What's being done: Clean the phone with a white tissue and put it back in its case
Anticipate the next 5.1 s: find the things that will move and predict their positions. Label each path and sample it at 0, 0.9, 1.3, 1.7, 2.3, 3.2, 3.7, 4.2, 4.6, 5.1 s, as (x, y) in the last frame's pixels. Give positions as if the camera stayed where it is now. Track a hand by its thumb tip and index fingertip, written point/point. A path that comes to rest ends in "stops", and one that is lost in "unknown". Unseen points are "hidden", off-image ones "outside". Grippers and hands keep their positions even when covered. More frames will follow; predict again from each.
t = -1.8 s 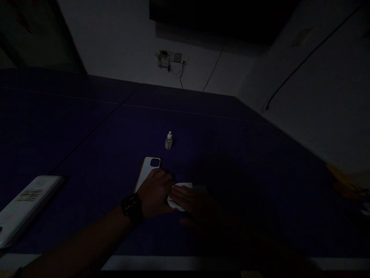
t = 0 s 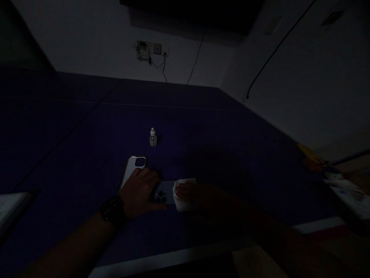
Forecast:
white tissue: (184, 194) (198, 162) (166, 146) (170, 148) stops
blue smartphone: (172, 193) (177, 191) (177, 191) (174, 190) (174, 187) (175, 167) (164, 170) (169, 177) (175, 173) (169, 172)
white phone case: (132, 172) (132, 172) (132, 172) (132, 172) (134, 172) (156, 176) (154, 170) (169, 180) (175, 175) (170, 175)
left hand: (167, 210)/(162, 185) (166, 210)/(163, 184) (168, 213)/(164, 183) (170, 212)/(165, 178) (151, 178)/(132, 171) (149, 163)/(153, 157) (154, 165)/(158, 154) (159, 173)/(165, 160) (169, 182)/(171, 174) (152, 173)/(156, 163)
right hand: (193, 222)/(179, 191) (198, 163)/(190, 156) (168, 150)/(162, 148) (175, 187)/(171, 172) (176, 199)/(169, 177) (184, 159)/(178, 158) (175, 164)/(170, 154) (179, 157)/(166, 155) (190, 153)/(177, 156) (193, 161)/(182, 154)

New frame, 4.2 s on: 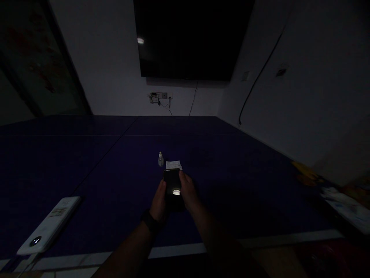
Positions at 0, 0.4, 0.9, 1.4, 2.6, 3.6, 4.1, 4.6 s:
left hand: (166, 182)/(170, 175) (172, 188)/(175, 186) (161, 180)/(164, 175) (166, 180)/(171, 175) (162, 179)/(165, 183) (157, 153)/(169, 167) (161, 174)/(175, 181) unknown
right hand: (180, 172)/(171, 172) (188, 169)/(179, 173) (190, 175)/(183, 171) (167, 182)/(163, 178) (192, 169)/(190, 173) (174, 179)/(162, 185) unknown

